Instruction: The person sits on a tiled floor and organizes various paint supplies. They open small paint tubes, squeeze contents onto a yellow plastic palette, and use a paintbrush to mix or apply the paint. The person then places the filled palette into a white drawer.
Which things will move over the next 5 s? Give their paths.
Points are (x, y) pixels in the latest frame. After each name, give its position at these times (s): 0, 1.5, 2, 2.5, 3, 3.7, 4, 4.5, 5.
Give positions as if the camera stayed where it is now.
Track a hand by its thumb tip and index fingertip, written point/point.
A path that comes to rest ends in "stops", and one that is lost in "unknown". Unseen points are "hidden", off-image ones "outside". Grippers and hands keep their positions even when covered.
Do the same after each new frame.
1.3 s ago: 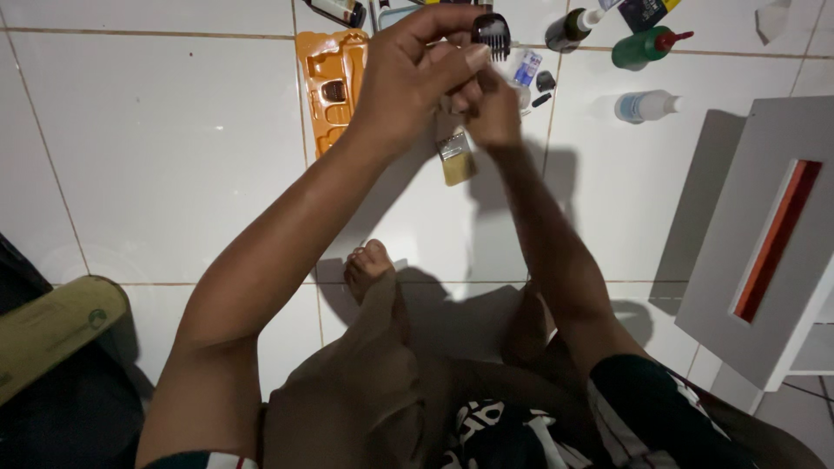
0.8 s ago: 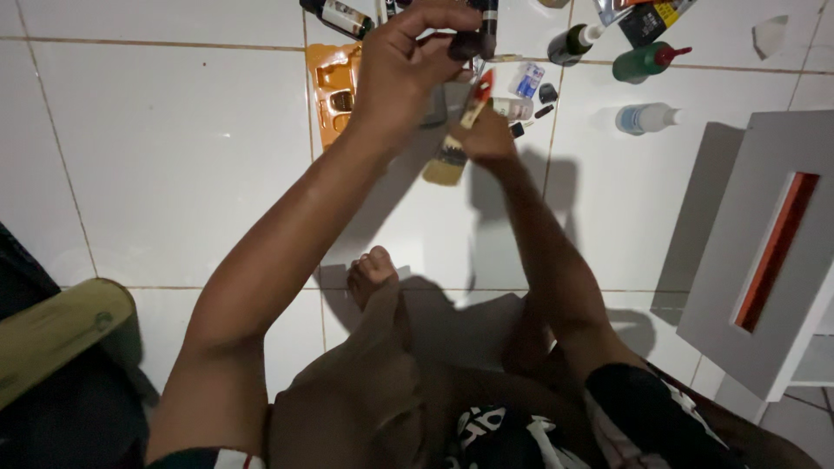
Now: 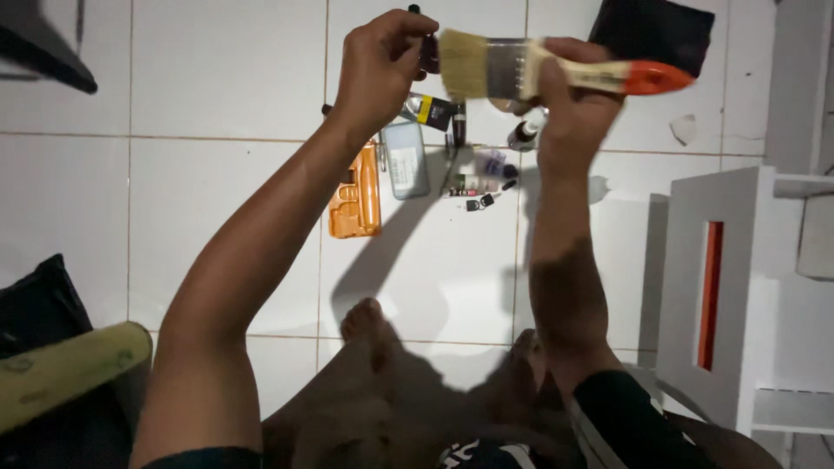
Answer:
paintbrush with orange-tipped handle: (554, 70) (512, 52) (444, 167) (434, 177) stops
dark trimmer comb attachment: (429, 53) (403, 66) (354, 86) (362, 135) (331, 154) (335, 167) (331, 164) (333, 166) (339, 174)
orange plastic tray: (354, 190) (354, 190) (354, 190) (354, 190) (354, 190) (332, 140) (333, 136) (345, 137) (347, 144)
left hand: (418, 41)/(432, 27) (403, 60)/(414, 22) (372, 84)/(377, 68) (373, 117)/(379, 113) (352, 142)/(361, 138) (353, 170)/(356, 160) (351, 162)/(342, 148) (361, 161)/(342, 146) (360, 163)/(342, 153)
right hand: (555, 63)/(557, 50) (498, 34)/(504, 31) (436, 155)/(446, 156) (403, 120)/(398, 116) (375, 137)/(360, 135) (374, 162)/(374, 156) (369, 162)/(371, 158) (369, 162)/(370, 159) (376, 166)/(372, 164)

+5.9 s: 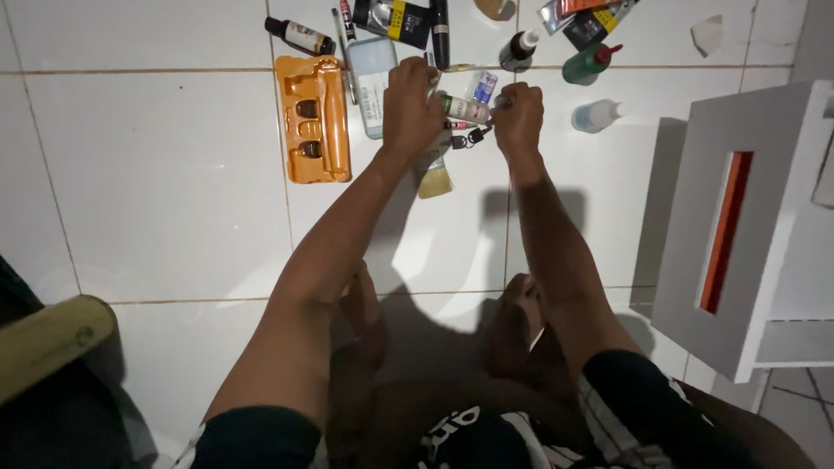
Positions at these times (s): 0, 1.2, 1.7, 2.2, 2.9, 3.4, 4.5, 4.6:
paintbrush with orange-tipped handle: (434, 167) (438, 157) (502, 96) (551, 66) (552, 68) (549, 64) (559, 60) (547, 60)
dark trimmer comb attachment: (502, 102) (463, 76) (447, 51) (448, 48) (449, 60) (444, 66) (451, 57) (450, 60)
left hand: (430, 99)/(433, 74) (449, 56)/(446, 59) (421, 39)/(451, 5) (445, 18)/outside (442, 26)/(457, 9) (446, 37)/(454, 15) (443, 39)/(441, 53) (446, 37)/(442, 54)
right hand: (497, 110)/(505, 94) (423, 173)/(441, 151) (486, 81)/(500, 68) (530, 55)/(544, 31) (519, 60)/(530, 37) (520, 55)/(531, 29) stops

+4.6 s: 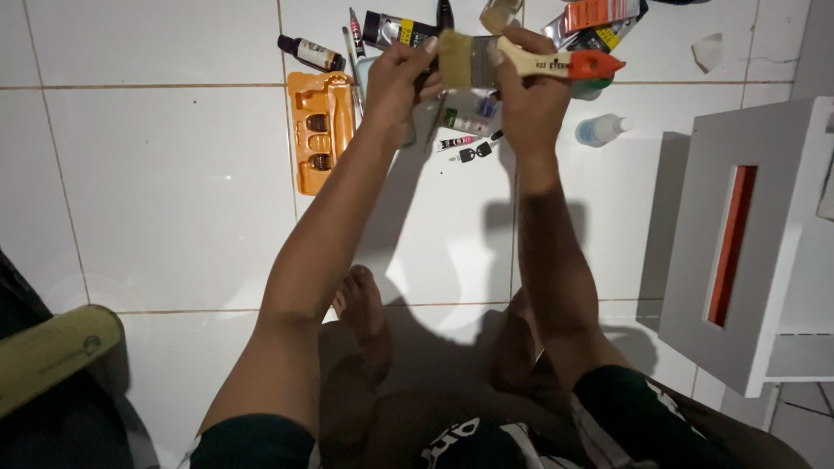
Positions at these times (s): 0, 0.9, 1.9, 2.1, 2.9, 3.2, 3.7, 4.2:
paintbrush with orange-tipped handle: (524, 61) (445, 109) (404, 148) stops
dark trimmer comb attachment: (431, 65) (372, 96) (267, 155) (273, 158) (272, 153) (276, 153) (283, 145) (283, 145)
left hand: (429, 44)/(427, 61) (380, 71)/(376, 74) (313, 129)/(305, 120) (291, 125)/(284, 121) (304, 134)/(288, 132) (311, 136)/(287, 129) (315, 132)/(289, 123) (305, 125)/(286, 101)
right hand: (504, 54)/(514, 33) (434, 110)/(441, 106) (315, 154)/(316, 131) (316, 148)/(318, 128) (313, 144)/(310, 129) (316, 141)/(316, 137) (347, 124)/(343, 120) (427, 90)/(434, 75)

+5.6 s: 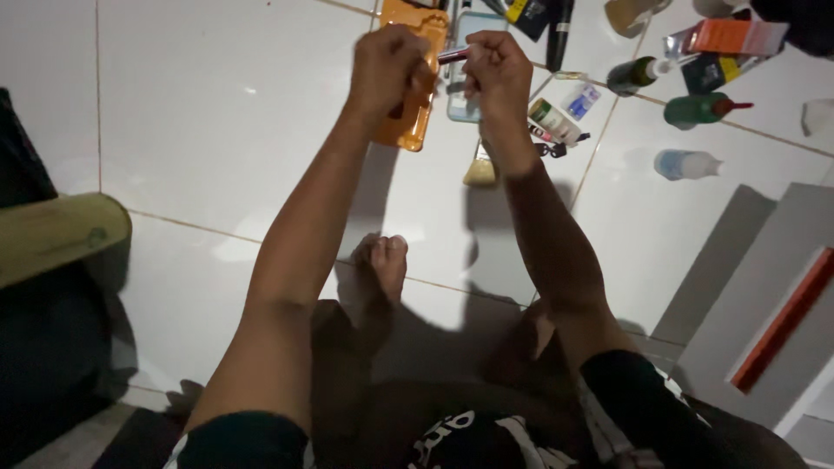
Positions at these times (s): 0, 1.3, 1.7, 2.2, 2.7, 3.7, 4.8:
orange plastic tray: (409, 78) (411, 72) (408, 71) (409, 65) (404, 73) (390, 69) (390, 69)
small battery: (452, 55) (391, 121) (390, 121) (392, 116) (370, 120) stops
tiny black cleaning brush: (582, 137) (582, 137) (582, 137) (582, 137) (582, 137) (595, 121) (495, 63)
left hand: (422, 46)/(419, 60) (405, 139)/(385, 82) (399, 138)/(387, 99) (398, 136)/(390, 117) (443, 143)/(439, 135) (520, 156)/(523, 150) (491, 36)/(481, 43)
right hand: (470, 48)/(465, 43) (390, 102)/(394, 100) (394, 107)/(396, 102) (395, 112)/(393, 98) (523, 82)/(518, 80) (595, 127)/(606, 123) (505, 82)/(509, 53)

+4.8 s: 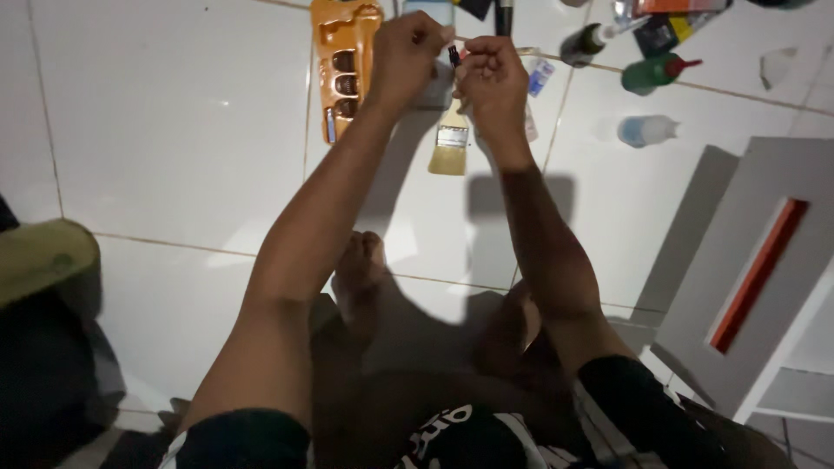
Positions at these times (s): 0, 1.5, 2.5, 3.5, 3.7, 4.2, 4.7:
tiny black cleaning brush: (453, 56) (328, 68) (327, 68) (323, 84) stops
left hand: (449, 29)/(440, 37) (331, 72)/(319, 67) (332, 74)/(324, 68) (319, 85)/(309, 66) (321, 89)/(309, 66) (395, 90)/(398, 84) (447, 127)/(439, 106)
right hand: (467, 74)/(469, 45) (339, 59)/(339, 59) (338, 74)/(328, 70) (454, 18)/(444, 0) (462, 40)/(459, 34) (447, 80)/(461, 64) (445, 94)/(464, 77)

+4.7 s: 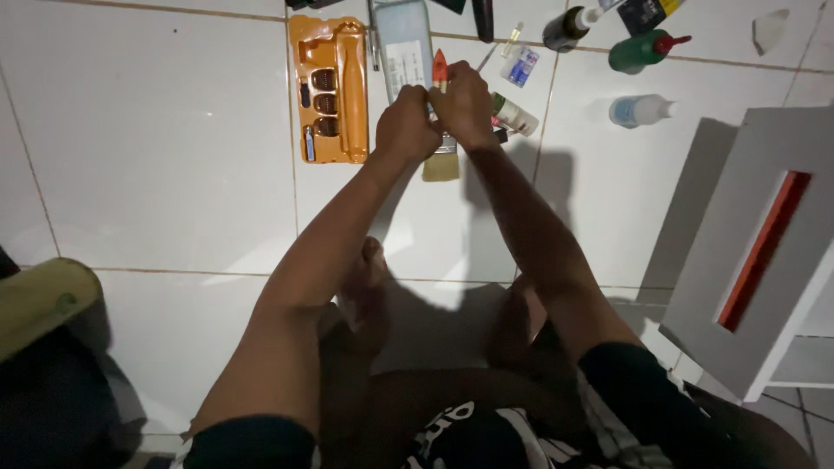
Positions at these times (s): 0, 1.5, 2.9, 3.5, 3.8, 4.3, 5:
paintbrush with orange-tipped handle: (442, 117) (428, 105) (482, 81) (472, 87) outside outside outside
light blue case with barcode label: (405, 52) (425, 52) stops
left hand: (438, 126)/(427, 105) (461, 129)/(466, 123) outside outside outside (444, 9)/outside (444, 1)/outside
right hand: (432, 90)/(449, 71) (528, 45)/(580, 14) (456, 83)/(473, 53) (467, 73)/(476, 45) outside outside outside

